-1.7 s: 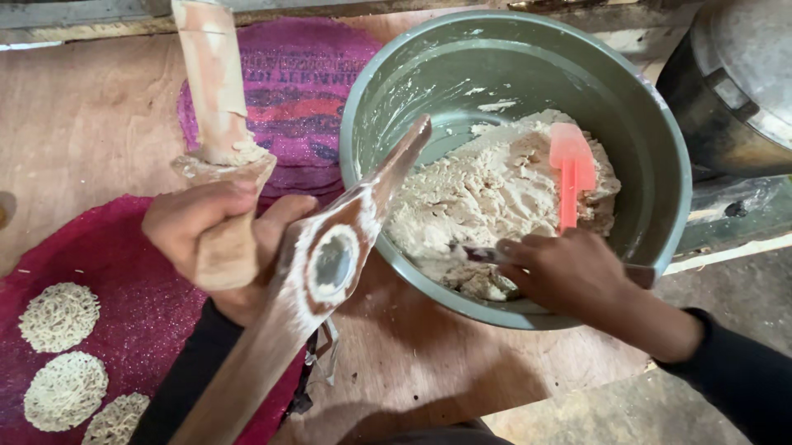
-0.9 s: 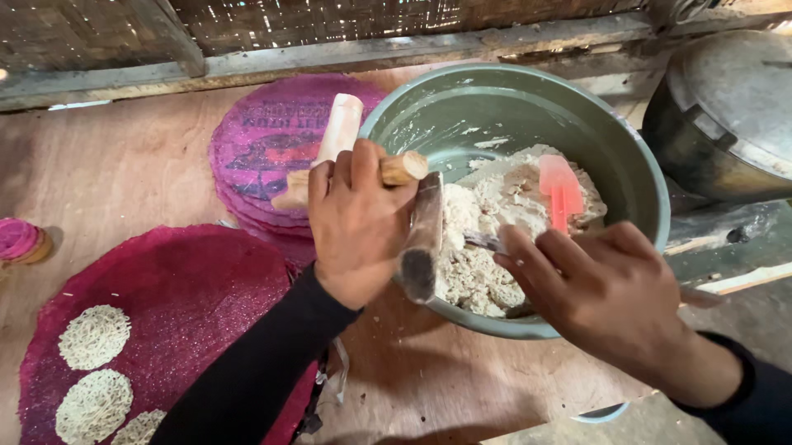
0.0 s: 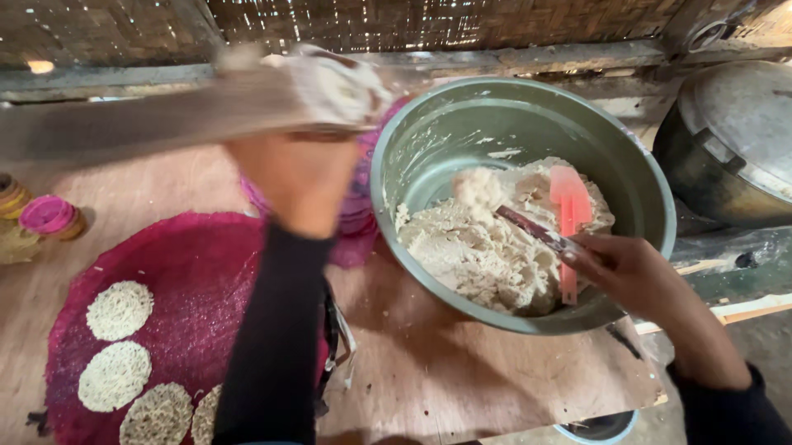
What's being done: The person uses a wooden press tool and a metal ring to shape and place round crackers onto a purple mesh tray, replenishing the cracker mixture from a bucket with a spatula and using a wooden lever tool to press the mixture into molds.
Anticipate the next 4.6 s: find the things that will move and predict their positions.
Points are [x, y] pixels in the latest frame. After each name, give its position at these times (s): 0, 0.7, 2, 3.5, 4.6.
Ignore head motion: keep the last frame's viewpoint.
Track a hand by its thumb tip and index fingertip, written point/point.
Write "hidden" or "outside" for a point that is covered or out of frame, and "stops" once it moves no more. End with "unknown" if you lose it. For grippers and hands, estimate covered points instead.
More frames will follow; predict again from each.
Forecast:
dark wooden press handle with metal barrel: [324, 96] [35, 333] [240, 343] [227, 341] [248, 326]
light wooden T-shaped plunger: [254, 64] [358, 304] [282, 295] [254, 309] [289, 297]
left hand: [353, 81]/[294, 59] [156, 359]/[145, 316] outside/[55, 241] [41, 306]/[67, 304] [189, 396]/[213, 312]
right hand: [566, 260]/[565, 258] [352, 314]/[342, 279] [378, 284]/[372, 316] [318, 304]/[360, 309] [318, 325]/[326, 312]

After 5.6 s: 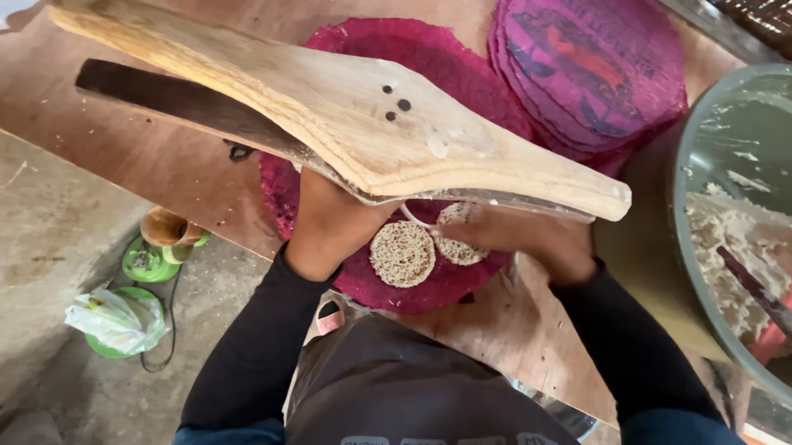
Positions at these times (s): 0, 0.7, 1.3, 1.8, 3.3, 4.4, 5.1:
dark wooden press handle with metal barrel: [316, 158] [445, 153] [414, 170] [429, 171] outside outside outside
light wooden T-shaped plunger: [384, 124] [531, 138] [455, 146] [471, 148] outside outside outside
long dark knife-like spatula: [770, 303] [770, 303] [770, 303] [770, 303] [770, 303] [747, 336] outside
white metal ring mold: [431, 210] [402, 193] stops
left hand: [417, 185]/[392, 133] [296, 64]/[340, 96] outside/[282, 35] [282, 28]/[296, 60] outside outside outside
right hand: [440, 231]/[443, 177] [566, 199]/[516, 198] [487, 172]/[482, 196] [500, 171]/[540, 208] outside [750, 356]/[762, 351] outside

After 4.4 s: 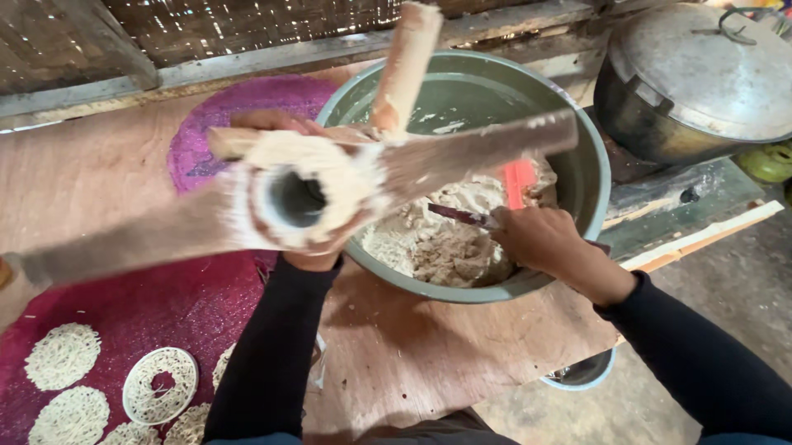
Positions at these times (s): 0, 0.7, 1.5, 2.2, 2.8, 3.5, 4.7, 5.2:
dark wooden press handle with metal barrel: [297, 195] [439, 162] [256, 117] [266, 114] [283, 216] [388, 188] [396, 186] [381, 137]
light wooden T-shaped plunger: [381, 130] [373, 124] [431, 147] [396, 223] [242, 99] [310, 104] [309, 115] [289, 94]
long dark knife-like spatula: [489, 222] [511, 219] [543, 173] [517, 180] [447, 241] [583, 212] [497, 199] [472, 207]
left hand: [364, 189]/[338, 121] [394, 124]/[377, 122] [321, 125]/[308, 90] [285, 121]/[301, 117] [309, 184]/[286, 177] [395, 153]/[366, 144] [390, 140]/[369, 137] [367, 109]/[331, 106]
right hand: [498, 235]/[505, 223] [526, 251]/[532, 222] [573, 184]/[557, 164] [551, 159]/[531, 149] [459, 235]/[453, 229] [610, 222]/[591, 193] [511, 220]/[507, 205] [483, 235]/[481, 210]

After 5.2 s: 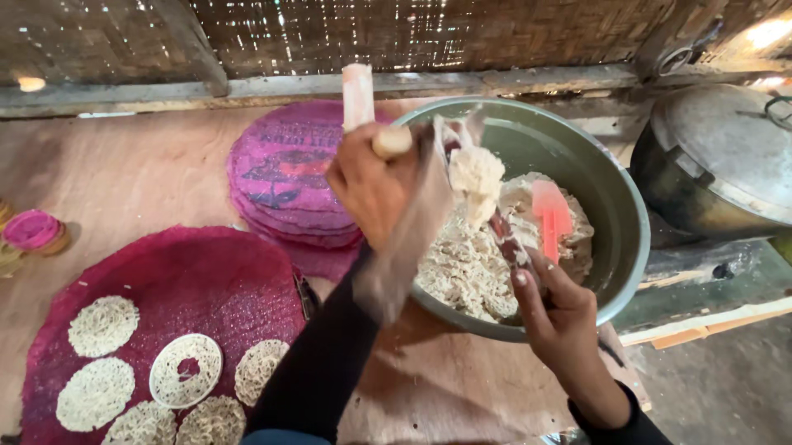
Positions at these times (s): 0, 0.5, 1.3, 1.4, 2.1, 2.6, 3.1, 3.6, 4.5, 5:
dark wooden press handle with metal barrel: [439, 173] [64, 166] [82, 432] [101, 444] [121, 346] [120, 347] [111, 351] [74, 345] outside [22, 356]
light wooden T-shaped plunger: [365, 124] [335, 229] [215, 365] [203, 389] [162, 299] [147, 312] [140, 316] [121, 304] [10, 319] [80, 300]
long dark knife-like spatula: [514, 251] [556, 283] [306, 290] stops
white metal ring mold: [186, 371] [186, 371] [186, 371] [186, 371] [186, 371] [186, 371] [186, 371] [186, 371] [192, 355] [241, 311]
left hand: [431, 146]/[400, 139] [192, 204]/[184, 145] [112, 433]/[89, 408] outside/[110, 409] outside outside outside [111, 348]/[78, 312] [52, 357]/[9, 327] [88, 341]/[61, 308]
right hand: [521, 280]/[522, 255] [491, 267]/[476, 241] [181, 431]/[223, 299] outside/[205, 329] [302, 297]/[304, 313] [236, 298]/[255, 324] [232, 307]/[267, 319] [187, 270]/[193, 318] [166, 390]/[170, 347] [152, 311]/[176, 257]

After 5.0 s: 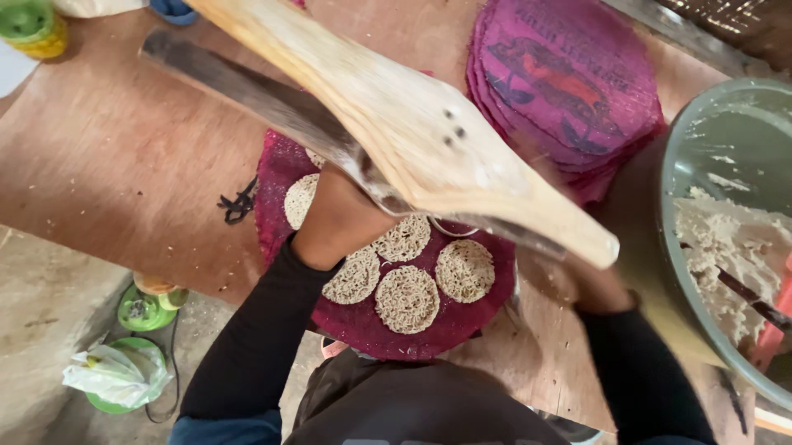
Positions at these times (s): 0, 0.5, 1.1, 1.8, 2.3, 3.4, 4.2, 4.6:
dark wooden press handle with metal barrel: [361, 171] [509, 183] [483, 188] [491, 189] [471, 192] [369, 144] [271, 221] [243, 240]
light wooden T-shaped plunger: [439, 146] [583, 178] [532, 180] [538, 173] [514, 174] [451, 128] [276, 163] [238, 186]
white metal ring mold: [454, 216] [454, 216] [454, 216] [454, 216] [454, 216] [454, 216] [458, 205] [415, 157]
left hand: [429, 194]/[411, 141] outside/[443, 0] [371, 24]/[406, 72] [383, 45]/[393, 77] [352, 47]/[368, 78] [473, 182]/[463, 127] [343, 200]/[301, 155] [312, 213]/[271, 177]
right hand: [505, 201]/[516, 146] [637, 231]/[569, 231] [573, 192]/[539, 238] [575, 185]/[590, 233] [549, 190]/[560, 235] [519, 202]/[506, 172] [451, 232]/[468, 174] [409, 197]/[422, 114]

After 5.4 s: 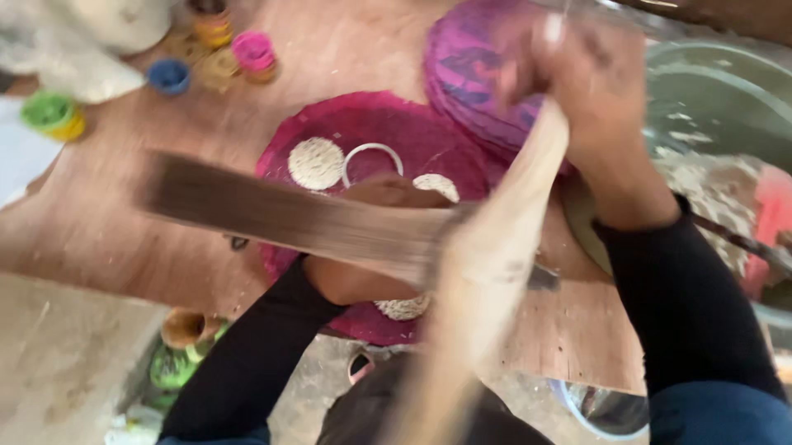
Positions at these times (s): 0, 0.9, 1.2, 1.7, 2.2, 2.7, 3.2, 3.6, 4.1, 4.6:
dark wooden press handle with metal barrel: [427, 247] outside outside outside [681, 197] [767, 161] [755, 167] [790, 153] [773, 122] [707, 23]
light wooden T-shaped plunger: [485, 266] outside outside outside [753, 92] [740, 41] [725, 65] [758, 47] [717, 45] hidden
long dark knife-like spatula: [757, 250] [757, 250] [757, 250] [760, 258] [763, 267] outside outside outside outside outside
left hand: [449, 247]/[453, 195] outside outside outside [688, 140]/[711, 102] [765, 117]/[773, 106] [779, 115]/[763, 107] outside/[782, 115] [785, 61]/[713, 53] [635, 9]/outside
right hand: [541, 21]/[506, 39] outside outside outside [732, 263]/[728, 260] outside outside outside outside outside

